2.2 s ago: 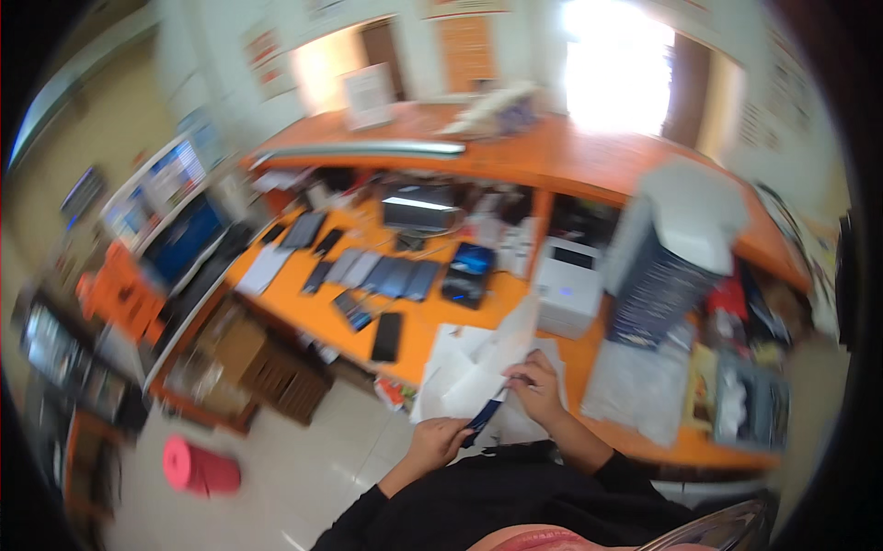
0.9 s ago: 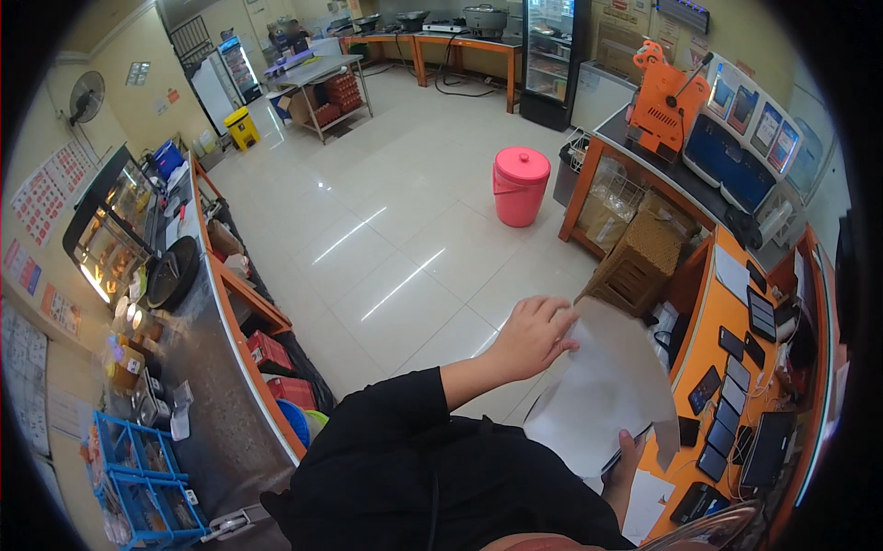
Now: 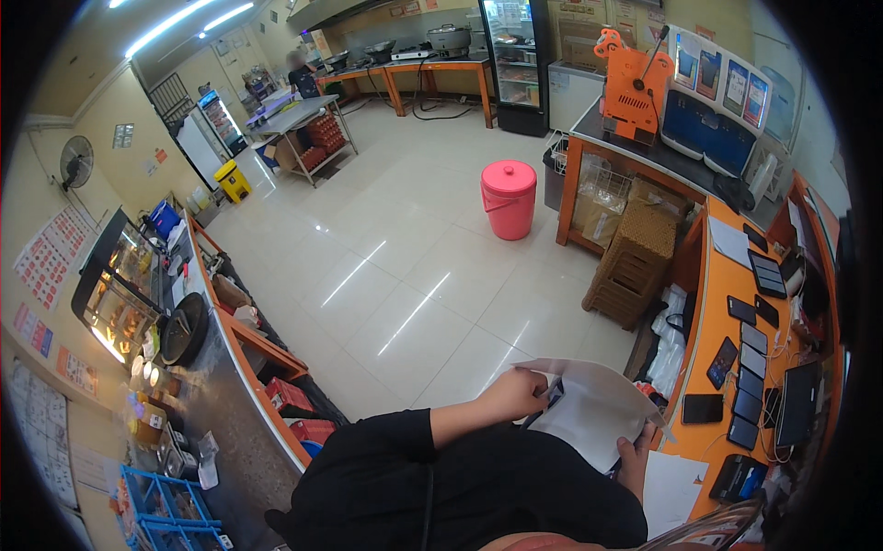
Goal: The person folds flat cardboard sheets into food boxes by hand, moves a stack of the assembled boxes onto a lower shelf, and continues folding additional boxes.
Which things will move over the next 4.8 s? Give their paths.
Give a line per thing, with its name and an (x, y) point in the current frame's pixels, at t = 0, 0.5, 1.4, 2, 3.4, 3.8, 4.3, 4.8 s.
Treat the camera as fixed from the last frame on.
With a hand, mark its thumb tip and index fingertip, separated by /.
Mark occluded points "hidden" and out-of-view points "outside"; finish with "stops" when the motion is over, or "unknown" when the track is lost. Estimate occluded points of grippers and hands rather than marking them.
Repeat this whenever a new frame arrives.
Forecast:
orange and navy cardboard food box: (586, 413) (591, 422) (624, 384) (731, 440) hidden hidden hidden hidden
left hand: (546, 399)/(537, 395) (552, 403)/(544, 401) (578, 428)/(584, 353) (660, 471)/(716, 374) unknown
right hand: (620, 442)/(636, 410) (623, 443)/(639, 411) (666, 443)/(663, 403) (702, 502)/(747, 516) unknown

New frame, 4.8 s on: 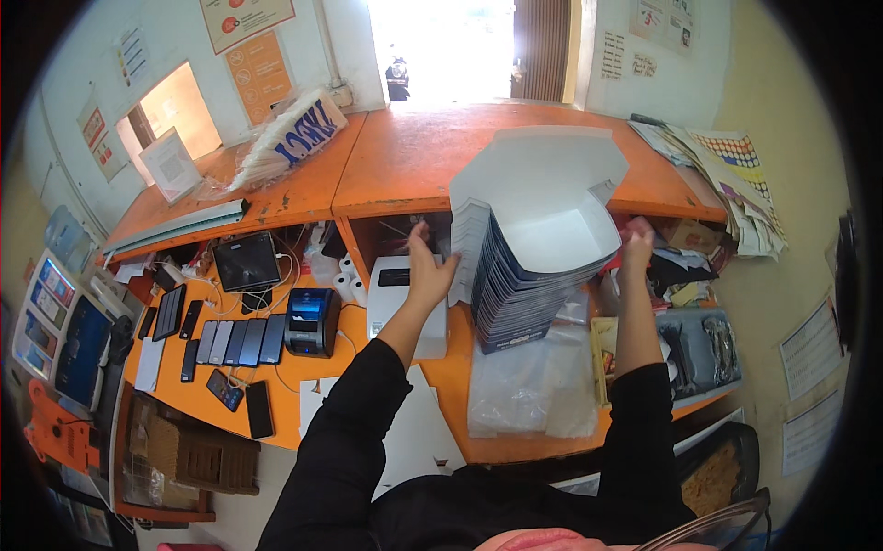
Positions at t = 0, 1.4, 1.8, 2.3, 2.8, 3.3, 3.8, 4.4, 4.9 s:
orange and navy cardboard food box: (545, 214) (548, 338) (552, 325) (547, 276) (539, 301) (540, 309) (540, 314) (540, 313) (537, 323)
stack of nested navy food boxes: (521, 300) (542, 378) (529, 403) (522, 366) (515, 387) stops
left hand: (455, 247)/(429, 223) (430, 334)/(398, 303) (484, 298)/(489, 263) (477, 253)/(483, 239) (473, 248)/(457, 214) (461, 286)/(466, 277) (477, 277)/(471, 265) (478, 299)/(480, 281) (459, 302)/(482, 268)
right hand: (628, 222)/(633, 214) (642, 325)/(672, 298) (650, 329)/(691, 324) (612, 283)/(612, 291) (645, 285)/(651, 271) (624, 302)/(634, 284) (605, 311)/(611, 308) (604, 344)/(601, 314) (618, 344)/(607, 298)

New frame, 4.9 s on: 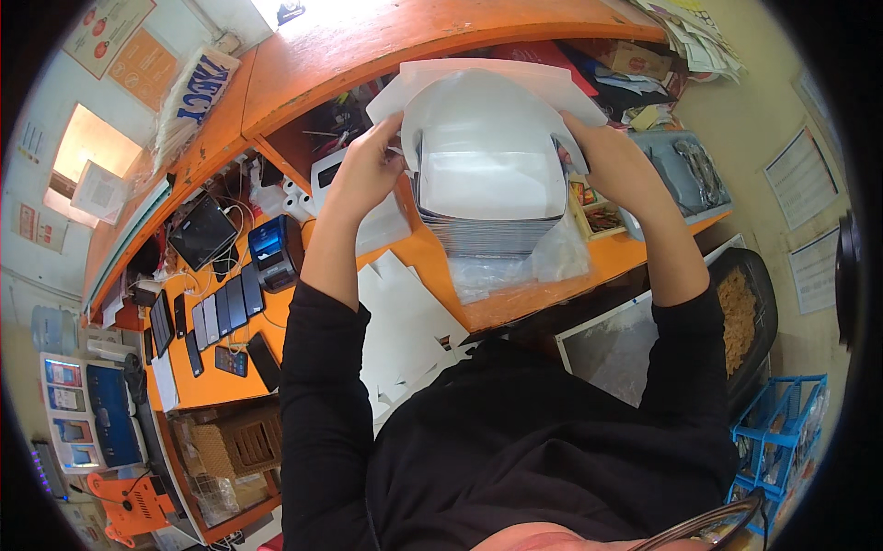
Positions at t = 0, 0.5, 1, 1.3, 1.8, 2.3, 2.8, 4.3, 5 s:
orange and navy cardboard food box: (490, 158) (491, 168) (506, 176) (504, 173) (502, 181) (510, 170) (517, 168) (497, 182) (474, 385)
stack of nested navy food boxes: (490, 237) (490, 237) (490, 237) (490, 237) (490, 237) (490, 237) (490, 237) (504, 234) (519, 350)
left hand: (399, 159)/(411, 119) (397, 165)/(423, 139) (414, 174)/(449, 144) (419, 159)/(449, 134) (415, 174)/(449, 151) (428, 146)/(452, 119) (448, 132)/(459, 117) (405, 176)/(414, 145) (308, 427)/(307, 396)
right hand: (586, 162)/(557, 116) (585, 162)/(544, 135) (582, 165)/(556, 148) (578, 159)/(555, 142) (574, 162)/(556, 147) (601, 174)/(562, 138) (605, 172)/(574, 137) (564, 159)/(575, 129) (632, 343)/(631, 331)

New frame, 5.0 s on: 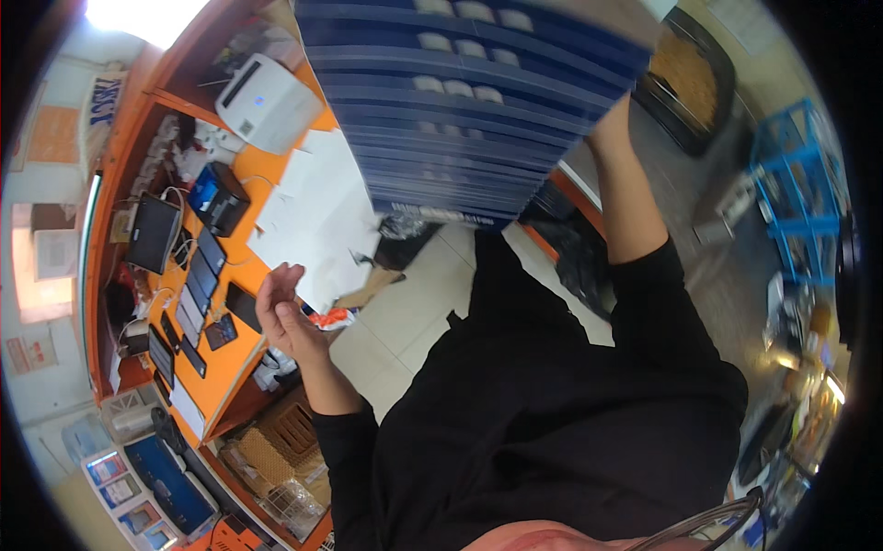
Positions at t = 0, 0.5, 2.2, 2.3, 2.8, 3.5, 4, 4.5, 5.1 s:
orange and navy cardboard food box: (459, 216) (499, 354) (621, 228) (621, 228) hidden hidden hidden hidden hidden
stack of nested navy food boxes: (462, 117) (544, 352) (597, 246) (597, 246) (597, 246) hidden hidden hidden hidden
pile of flat cardboard box sheets: (320, 220) (320, 220) (320, 220) (320, 220) (320, 220) (342, 211) (367, 229) (354, 214) (327, 230)
left hand: (279, 307)/(269, 275) (485, 386)/(478, 373) (503, 421)/(480, 409) (505, 418)/(482, 406) (507, 416)/(497, 406) (317, 302)/(324, 295) (335, 301)/(333, 301) (321, 317)/(339, 304) (356, 315)/(360, 310)
right hand: (573, 59)/(566, 54) (570, 332)/(563, 325) (605, 280)/(611, 272) (573, 316)/(577, 304) (556, 382)/(550, 375) (398, 153)/(404, 135) (424, 182)/(426, 162) (385, 153)/(368, 157) (394, 167)/(388, 182)

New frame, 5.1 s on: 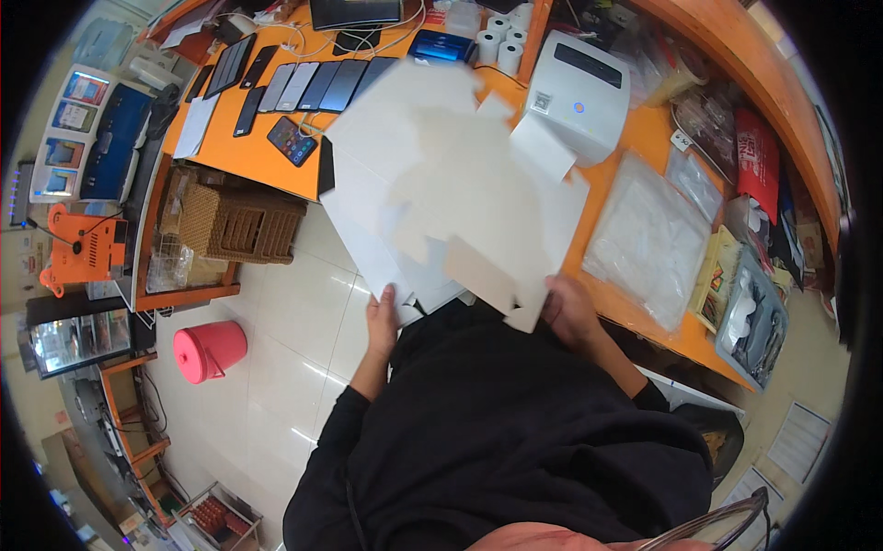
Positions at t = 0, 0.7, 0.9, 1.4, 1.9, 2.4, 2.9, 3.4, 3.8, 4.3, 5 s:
pile of flat cardboard box sheets: (453, 200) (442, 228) (444, 219) (430, 206) (480, 203) (489, 240) (506, 178) (519, 161) (447, 218) (538, 174) (503, 237)
left hand: (391, 287)/(395, 279) (342, 251)/(344, 249) (333, 241)/(360, 228) (371, 266)/(351, 247) (405, 235)/(356, 191) (414, 208)/(411, 198) (438, 192)/(423, 173) (399, 224)/(426, 197) (403, 198)/(391, 171) (439, 223)/(419, 188) (460, 241)/(445, 238)
right hand: (548, 277)/(531, 272) (514, 234)/(518, 225) (508, 254)/(504, 252) (487, 264)/(477, 263) (549, 219)/(559, 191) (549, 206)/(548, 194) (543, 209)/(550, 196) (556, 209)/(563, 192) (499, 300)/(496, 264) (513, 203)/(555, 157) (470, 209)/(472, 182)

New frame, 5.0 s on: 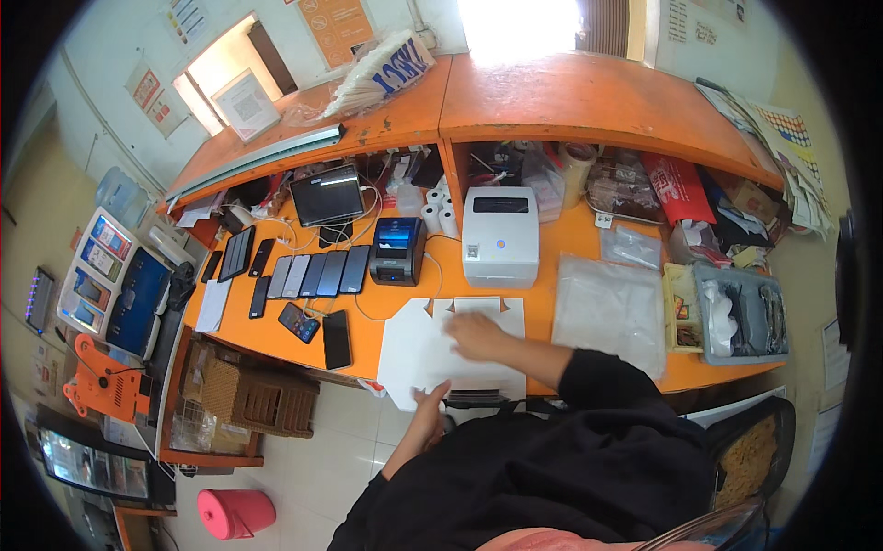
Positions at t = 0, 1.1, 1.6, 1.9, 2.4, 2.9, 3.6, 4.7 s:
pile of flat cardboard box sheets: (448, 353) (468, 405) stops
orange and navy cardboard food box: hidden (459, 358) (462, 336) (453, 341) (458, 304) (413, 326) (465, 297) (445, 331)
left hand: (446, 378)/(438, 382) (461, 375)/(457, 376) (425, 346)/(427, 350) (433, 347)/(432, 348) (401, 341)/(406, 330) (421, 332)/(433, 321) (452, 365)/(455, 358) (489, 384)/(479, 369)
right hand: (450, 352)/(447, 331) (474, 372)/(474, 369) (459, 338)/(470, 330) (456, 360)/(466, 350) (523, 318)/(521, 282) (474, 376)/(461, 345) (491, 330)/(486, 307) (470, 365)/(495, 323)

